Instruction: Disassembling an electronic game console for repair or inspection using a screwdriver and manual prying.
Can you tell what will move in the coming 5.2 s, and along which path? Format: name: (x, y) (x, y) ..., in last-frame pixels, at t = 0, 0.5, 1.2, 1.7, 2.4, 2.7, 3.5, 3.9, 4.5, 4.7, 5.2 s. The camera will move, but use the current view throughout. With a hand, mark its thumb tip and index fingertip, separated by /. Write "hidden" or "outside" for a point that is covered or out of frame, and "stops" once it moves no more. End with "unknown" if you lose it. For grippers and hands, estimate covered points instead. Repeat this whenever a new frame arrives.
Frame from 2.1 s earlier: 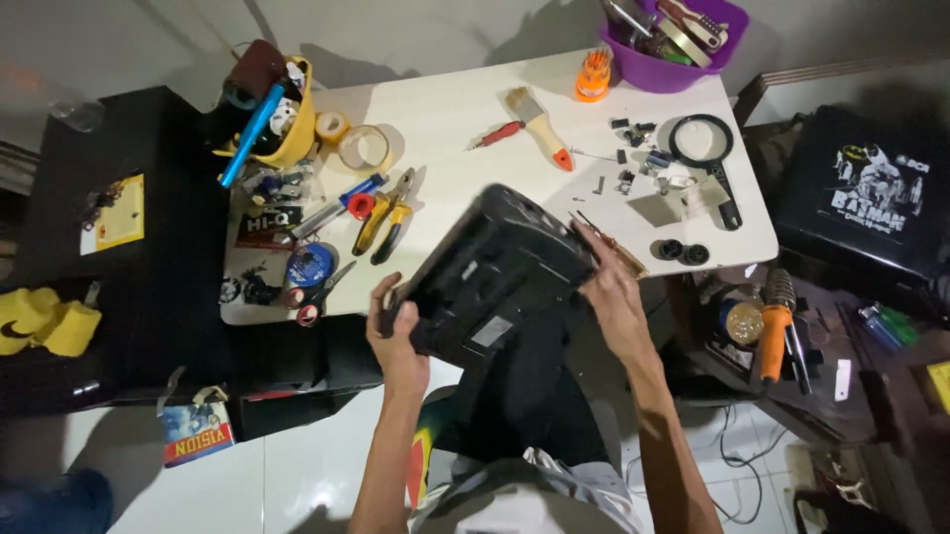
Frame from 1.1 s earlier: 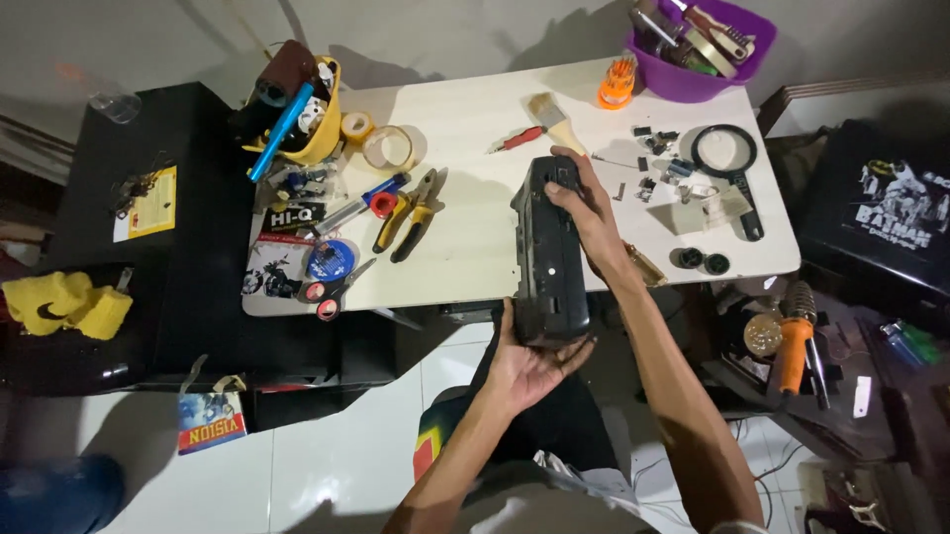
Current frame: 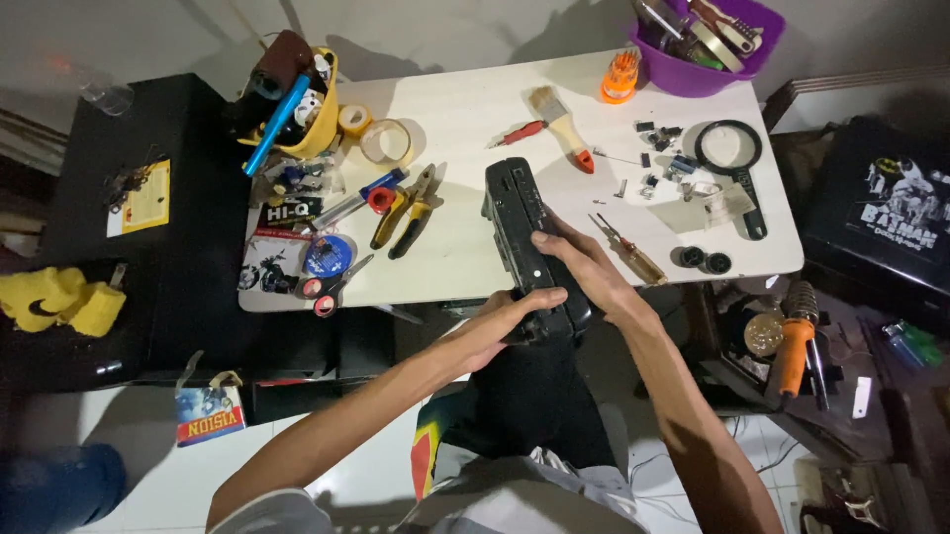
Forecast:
black plastic electronic device: (534, 249) (531, 249) (527, 250) (519, 237) (536, 224) (541, 226) (539, 230) (536, 228) stops
screwdriver with amber handle: (632, 252) (632, 252) (632, 252) (632, 233) (649, 326) (651, 329) (644, 330) (635, 330) (645, 339) (641, 330) (660, 321)
left hand: (577, 290)/(570, 311) (568, 291)/(561, 310) (552, 285)/(558, 295) (517, 224)/(549, 253) (542, 215)/(561, 245) (557, 221)/(568, 249) (556, 246)/(557, 256) (562, 249)/(562, 257) (562, 247)/(560, 264) stops
right hand: (533, 236)/(533, 214) (534, 237)/(529, 218) (537, 229)/(538, 213) (632, 261)/(628, 248) (617, 318)/(615, 303) (618, 323)/(614, 310) (617, 327)/(605, 302) (603, 323)/(596, 303) (608, 320)/(603, 300) (609, 311)/(609, 287) (616, 309)/(615, 285)

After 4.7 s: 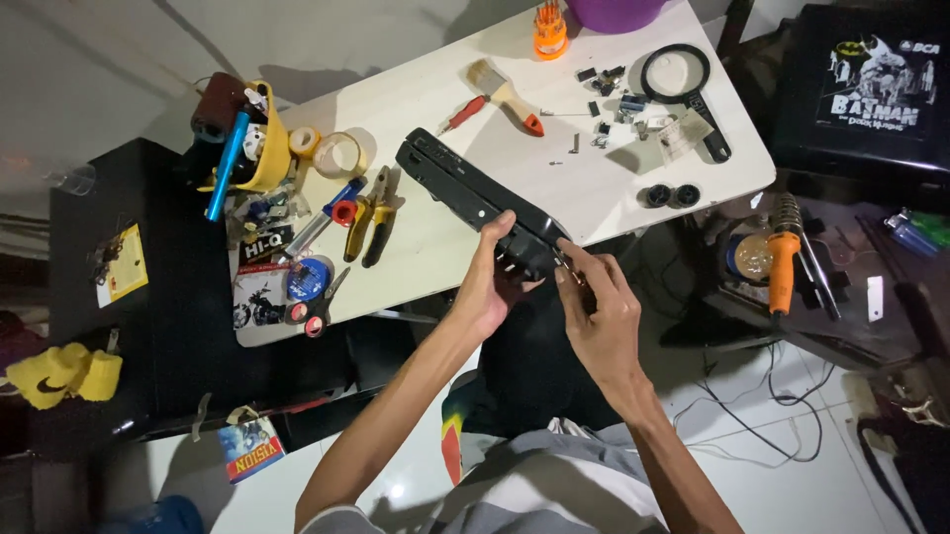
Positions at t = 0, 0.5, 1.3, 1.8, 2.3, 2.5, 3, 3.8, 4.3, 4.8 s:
black plastic electronic device: (482, 202) (478, 202) (473, 207) (474, 210) (494, 224) (491, 228) (489, 227) (492, 230) (488, 228) (456, 223)
screwdriver with amber handle: (579, 283) (591, 270) (577, 182) (591, 206) (591, 206) (591, 206) (591, 206) (591, 206) (575, 178) (586, 229)
left hand: (508, 211)/(521, 232) (505, 212)/(520, 230) (493, 223)/(511, 222) (503, 233)/(519, 238) (519, 223)/(492, 216) (503, 235)/(480, 210) (449, 184)/(430, 166) (478, 207)/(435, 165) (460, 200)/(422, 174) (400, 212)/(391, 228)
right hand: (565, 271)/(559, 247) (568, 268)/(563, 244) (577, 200)/(572, 194) (431, 189)/(472, 155) (461, 230)/(474, 146) (466, 227)/(473, 139) (457, 230)/(467, 147) (455, 236)/(460, 146) (581, 210)/(571, 176) (550, 250)/(557, 210)

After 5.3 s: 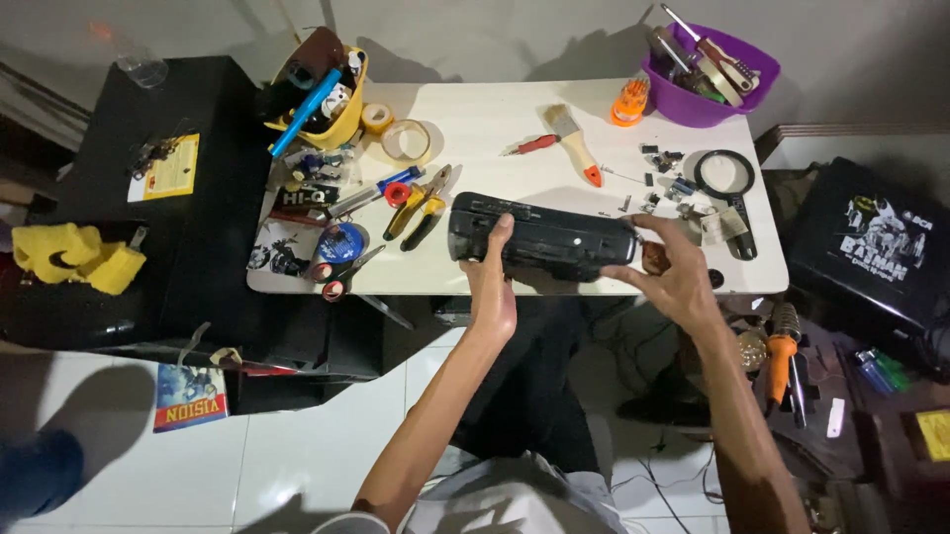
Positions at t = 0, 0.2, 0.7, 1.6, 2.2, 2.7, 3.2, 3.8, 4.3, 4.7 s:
screwdriver with amber handle: (652, 255) (662, 243) (664, 222) (623, 187) (626, 195) (660, 207) (643, 198) (644, 207) (637, 182) (627, 185)
left hand: (513, 212)/(464, 239) (512, 221)/(473, 249) (461, 232)/(442, 221) (484, 216)/(464, 219) (492, 214)/(510, 199) (487, 214)/(512, 198) (487, 216)/(512, 199) (485, 216)/(510, 193) (491, 220)/(510, 195) (510, 251)/(460, 190)
right hand: (607, 274)/(631, 221) (617, 264)/(642, 209) (624, 251)/(640, 198) (595, 207)/(598, 198) (602, 200)/(594, 196) (652, 208)/(648, 209) (661, 206)/(669, 209) (660, 230)/(666, 231) (612, 205)/(616, 180) (604, 196)/(588, 189)

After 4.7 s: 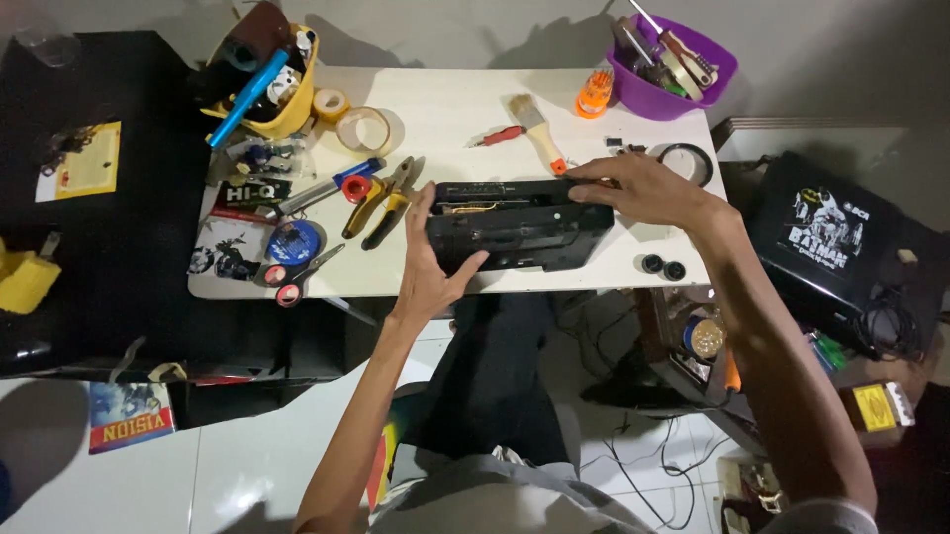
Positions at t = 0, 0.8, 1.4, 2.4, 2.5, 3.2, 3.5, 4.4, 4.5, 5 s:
screwdriver with amber handle: (601, 178) (607, 177) (625, 199) (604, 202) (605, 200) (602, 191) (601, 191) (602, 189) (601, 193) (607, 188)
left hand: (483, 249)/(429, 185) (489, 261)/(425, 178) (482, 259)/(413, 182) (506, 231)/(459, 207) (504, 227)/(455, 205) (503, 204)/(450, 194) (503, 200)/(450, 198) (497, 190)/(447, 189) (503, 187)/(449, 186) (498, 188)/(455, 185)
right hand: (578, 190)/(561, 181) (583, 181)/(574, 174) (616, 191)/(610, 186) (580, 194)/(598, 210) (578, 187)/(596, 202) (570, 177)/(591, 197) (567, 179)/(588, 200) (580, 182)/(585, 209) (585, 180)/(591, 212) (587, 173)/(594, 205)

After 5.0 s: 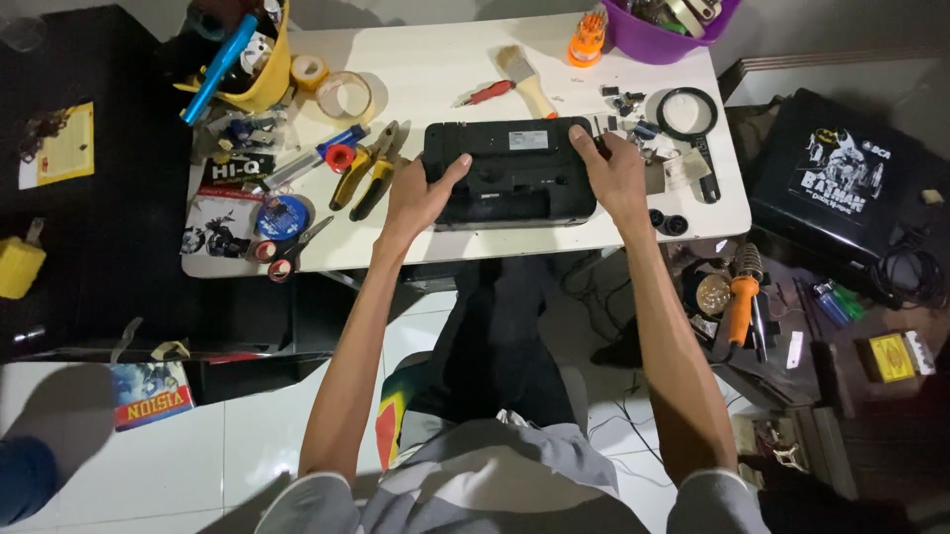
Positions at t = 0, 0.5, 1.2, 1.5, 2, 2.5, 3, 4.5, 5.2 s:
screwdriver with amber handle: (601, 142) (593, 143) (589, 143) (589, 143) (594, 146) (593, 150) (588, 153) (595, 153) (622, 164)
left hand: (478, 148)/(438, 149) (474, 153)/(445, 156) (468, 153)/(432, 150) (472, 152)/(433, 149) (470, 155)/(430, 154) (476, 147)/(433, 146) (471, 149)/(435, 150) (476, 156)/(415, 129) (527, 151)/(497, 137)
right hand: (579, 128)/(589, 163) (583, 126)/(596, 164) (587, 124)/(596, 154) (583, 123)/(596, 150) (581, 130)/(595, 158) (571, 133)/(589, 156) (557, 141)/(594, 164) stops

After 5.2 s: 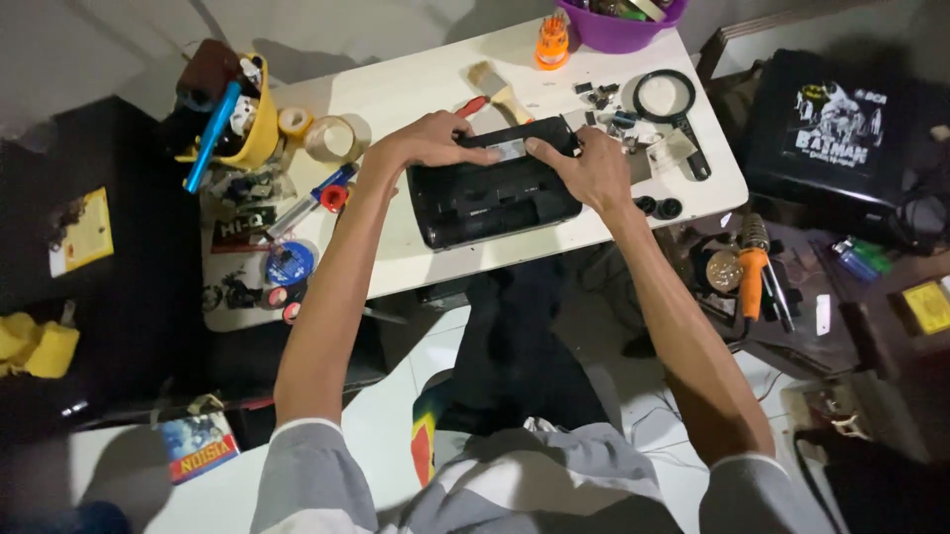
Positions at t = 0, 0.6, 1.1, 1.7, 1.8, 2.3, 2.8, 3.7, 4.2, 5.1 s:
black plastic electronic device: (494, 182) (481, 195) (472, 202) stops
screwdriver with amber handle: (588, 158) (601, 164) (606, 211) stops
left hand: (501, 162)/(475, 153) (477, 173)/(441, 169) (464, 177)/(428, 182) (468, 181)/(425, 180) (466, 186)/(427, 185) (461, 183)/(431, 192) (460, 183)/(423, 185) (461, 182)/(419, 178) (462, 186)/(426, 187) (462, 180)/(424, 187)
right hand: (535, 142)/(575, 144) (585, 168)/(577, 155) (562, 215)/(571, 170) (480, 283)/(562, 190) (478, 288)/(559, 192) (471, 285)/(555, 190) (509, 231)/(526, 219) (551, 207)/(522, 162) (550, 205)/(523, 163) (475, 298)/(500, 265)

